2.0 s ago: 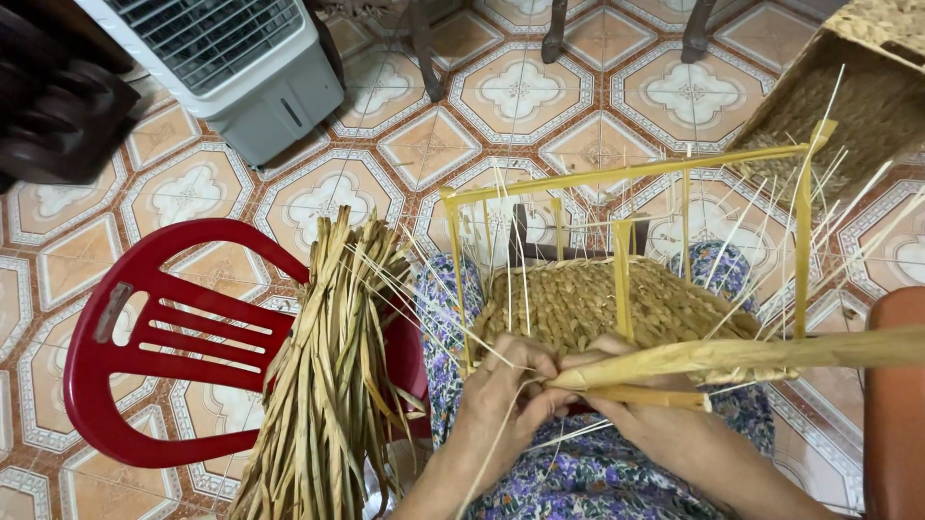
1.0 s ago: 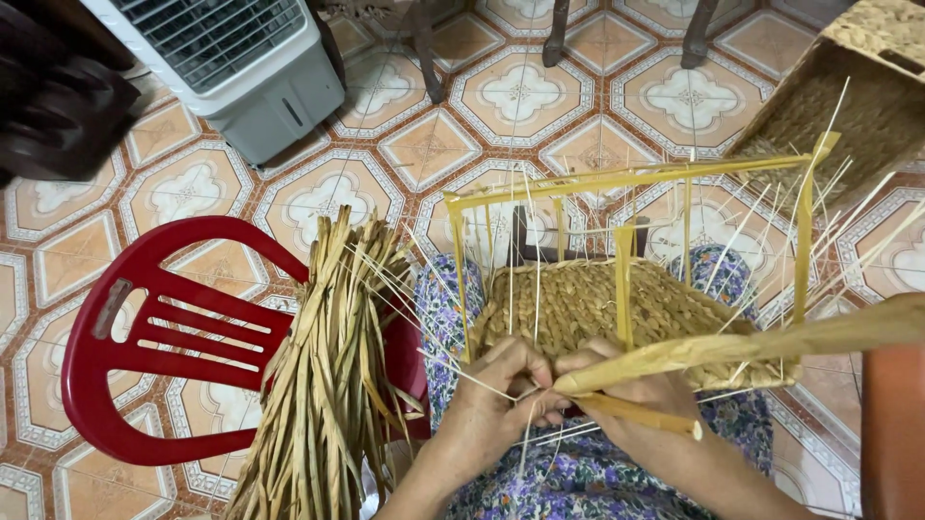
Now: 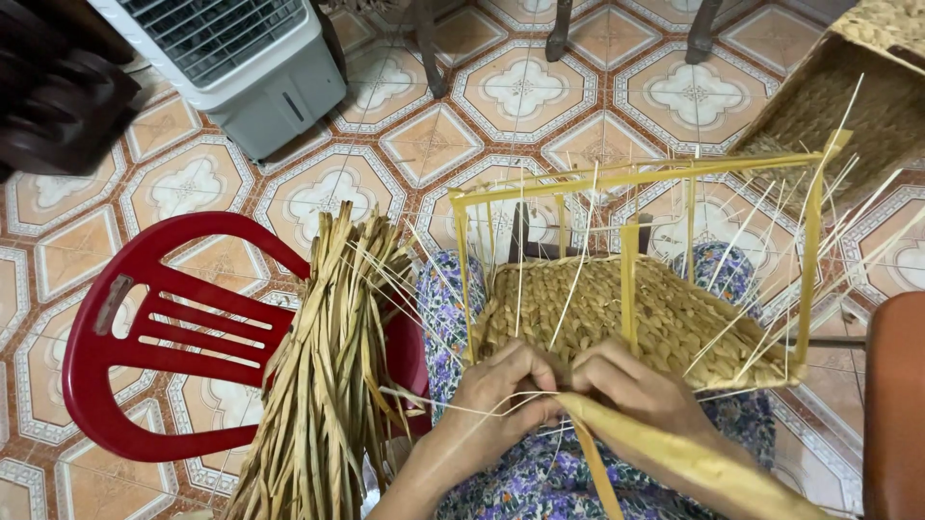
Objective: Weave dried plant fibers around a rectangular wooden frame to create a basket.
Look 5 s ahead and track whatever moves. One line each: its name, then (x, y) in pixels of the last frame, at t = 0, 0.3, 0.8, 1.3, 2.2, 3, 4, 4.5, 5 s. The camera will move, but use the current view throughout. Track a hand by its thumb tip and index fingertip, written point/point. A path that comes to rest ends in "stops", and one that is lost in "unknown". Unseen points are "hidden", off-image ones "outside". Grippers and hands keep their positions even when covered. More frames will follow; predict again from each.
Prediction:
long pale dried fiber strand: (694, 462) (726, 434) (715, 347) (606, 379) (651, 391) (735, 403) (620, 474) (608, 474) (656, 477)
brownish dried fiber strand: (597, 469) (621, 452) hidden hidden (759, 417) (591, 411) (792, 362) (772, 319) (883, 388)
left hand: (561, 402)/(547, 387) (558, 395)/(557, 386) (568, 378)/(573, 376) (572, 371)/(582, 368) (591, 385)/(593, 375) (582, 371)/(583, 372) (589, 392)/(587, 381) (586, 394)/(581, 386) (609, 383)/(610, 382)
right hand: (568, 391)/(575, 387) (598, 376)/(599, 366) (609, 401)/(611, 384) (619, 408)/(630, 369) (625, 451)/(637, 411) (610, 459)/(613, 437) (633, 429)/(608, 402) (590, 426)/(585, 434) (650, 394)/(654, 377)

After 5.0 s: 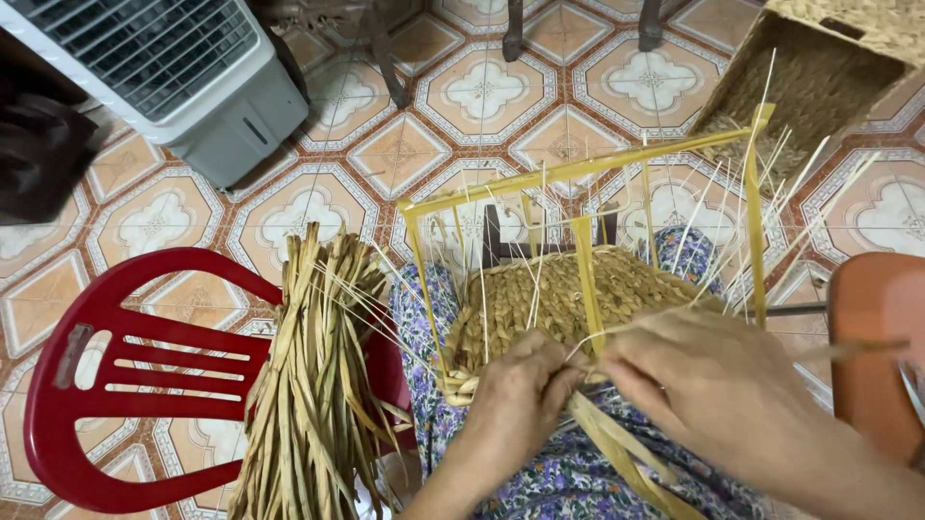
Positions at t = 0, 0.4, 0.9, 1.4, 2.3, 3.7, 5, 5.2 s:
long pale dried fiber strand: (624, 459) (615, 445) (636, 457) (643, 450) (633, 415) (565, 278) (746, 364) (739, 385)
brownish dried fiber strand: (824, 351) (786, 367) (621, 370) (614, 371) (610, 359) hidden (670, 432) (670, 433)
left hand: (575, 372)/(576, 370) (576, 362)/(580, 365) (565, 356)/(571, 350) (550, 401)/(541, 377) (584, 382)/(583, 364) (598, 390)/(577, 391) (589, 401)/(570, 344) (578, 389)/(577, 361)
right hand: (614, 379)/(618, 361) (623, 426)/(623, 394) (628, 400)/(626, 369) (613, 382)/(617, 358) (663, 440)/(644, 405) (583, 352)/(569, 319) (721, 380)/(720, 379) (737, 396)/(739, 395)

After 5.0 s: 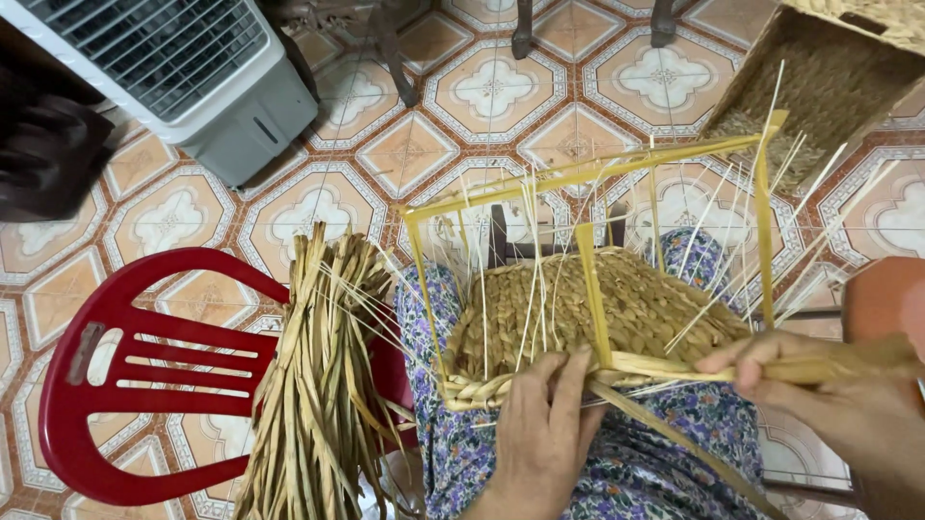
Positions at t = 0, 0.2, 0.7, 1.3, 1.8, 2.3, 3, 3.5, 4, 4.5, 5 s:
partly woven rectangular basket frame: (596, 286) (596, 278) (596, 282) (597, 277) (595, 270) (605, 270) (593, 270) (600, 271) (594, 258) (587, 276) (591, 290)
long pale dried fiber strand: (766, 370) (759, 391) (757, 368) (754, 362) (751, 355) (756, 359) (743, 352) (747, 358) (737, 360) (764, 366) (737, 364)
brownish dried fiber strand: (687, 441) (687, 442) (682, 430) (682, 430) (682, 430) (682, 430) (682, 430) (682, 430) (682, 430) (682, 430) (754, 382)
left hand: (603, 407)/(583, 349) (592, 395)/(591, 366) (524, 370)/(511, 342) (563, 419)/(542, 375) (552, 392)/(544, 362) (450, 376)/(445, 362) (468, 403)/(446, 386) (483, 370)/(479, 373) (461, 345)/(461, 350) (583, 411)/(606, 378) (611, 364)/(622, 354)
right hand: (740, 386)/(739, 385) (757, 403)/(758, 402) (755, 371)/(748, 369) (761, 365)/(761, 372) (762, 360)/(762, 366) (772, 361)/(772, 365) (764, 356)/(766, 366) (768, 358)/(771, 365) (756, 365)/(758, 371) (771, 392)/(748, 384) (793, 357)/(736, 356)

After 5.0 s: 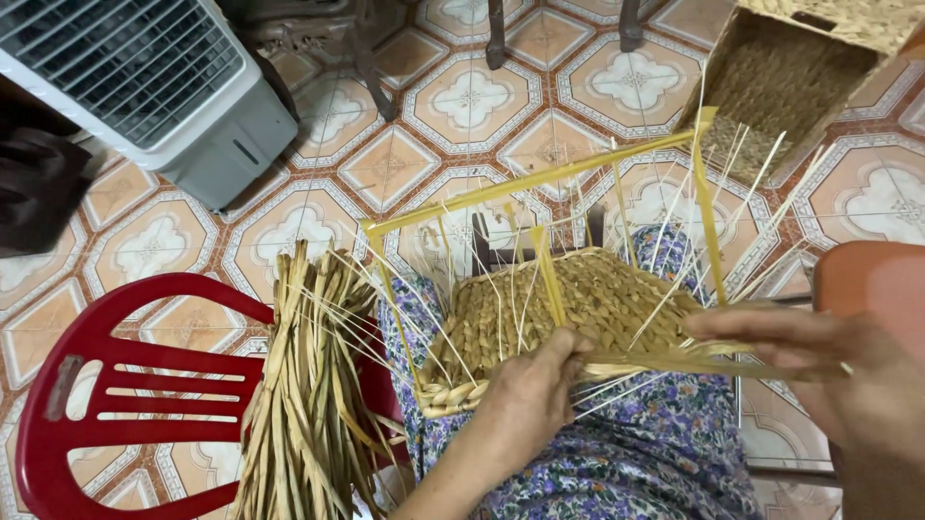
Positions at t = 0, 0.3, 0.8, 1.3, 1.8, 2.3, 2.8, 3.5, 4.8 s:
long pale dried fiber strand: (694, 351) (634, 450) (650, 442) (643, 432) (677, 459) (649, 447) (622, 370) (664, 441) (637, 461)
brownish dried fiber strand: (708, 367) (693, 338) (672, 323) (600, 375) (605, 382) (613, 426) (610, 450) (700, 453) (688, 318)
left hand: (577, 360)/(587, 349) (576, 361)/(583, 357) (565, 360)/(578, 344) (558, 373)/(564, 364) (568, 399)/(579, 373) (580, 400)/(569, 388) (581, 399)/(572, 386) (571, 372)/(587, 367) (572, 364)/(575, 364)
right hand: (750, 341)/(700, 344) (665, 451)/(645, 436) (622, 400)/(614, 385) (630, 398)/(626, 359) (616, 403)/(624, 377) (622, 400)/(631, 381) (640, 390)/(644, 379) (648, 353)/(645, 344) (611, 351)/(611, 355)

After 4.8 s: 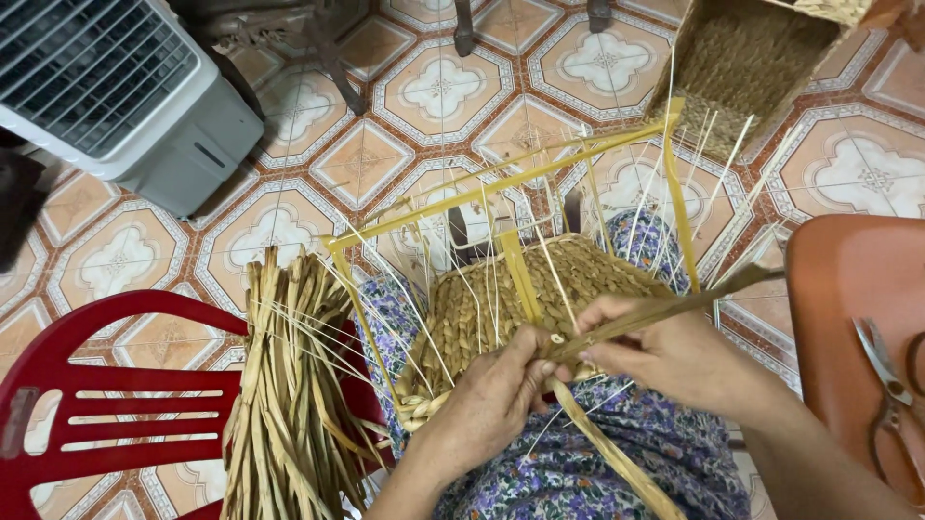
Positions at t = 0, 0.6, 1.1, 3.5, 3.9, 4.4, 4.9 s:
partly woven rectangular basket frame: (523, 289) (527, 293) (540, 279) hidden (531, 281) stops
long pale dried fiber strand: (614, 455) (624, 453) (600, 429) (636, 401) (653, 440) (853, 371) (797, 321)
brownish dried fiber strand: (658, 312) (744, 373) hidden (571, 383) (682, 353) (676, 439) (670, 444)
left hand: (548, 363)/(552, 363) (578, 367)/(583, 363) (580, 355)/(575, 374) unknown
right hand: (588, 348)/(588, 351) (585, 353)/(577, 348) (640, 371)/(627, 352) (675, 318)/(617, 266) (747, 402)/(705, 355) (661, 380)/(652, 357) (620, 376)/(607, 332)

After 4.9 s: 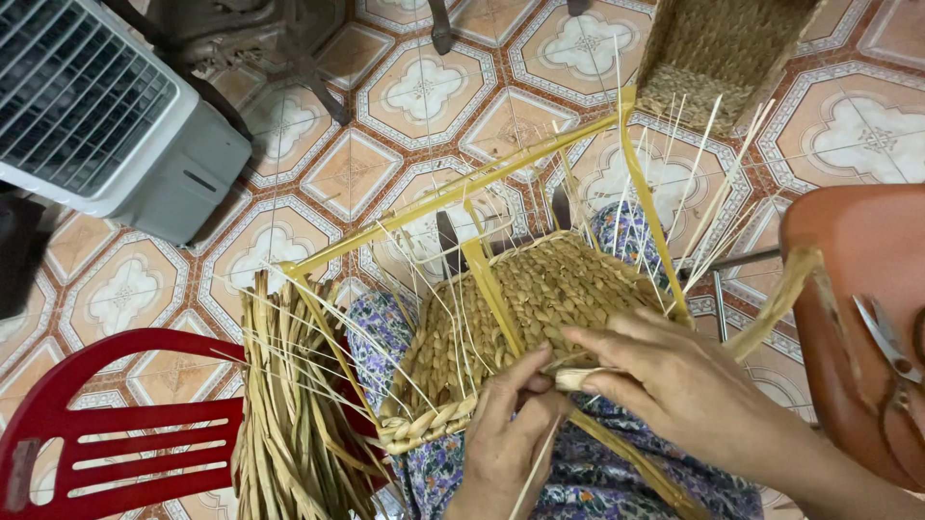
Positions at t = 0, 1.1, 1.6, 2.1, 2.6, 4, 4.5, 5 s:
long pale dried fiber strand: (766, 318) (657, 316) (664, 347) (670, 343) (660, 330) (668, 322) (659, 336) (649, 351)
brownish dried fiber strand: (636, 462) hidden (607, 437) (597, 440) (619, 446) (652, 423) (653, 460) (647, 460)
left hand: (571, 406)/(564, 401) (568, 373)/(562, 363) (560, 370)/(554, 360) (563, 371)/(558, 361) (564, 375)/(560, 365) (576, 374)/(572, 365) (593, 368)/(587, 364) (589, 354)/(594, 353)
right hand: (590, 387)/(576, 340) (644, 407)/(623, 369) (620, 408)/(594, 391) (589, 389)/(571, 384) (641, 399)/(638, 395) (701, 418)/(690, 390) (609, 351)/(593, 336) (659, 381)/(654, 350)

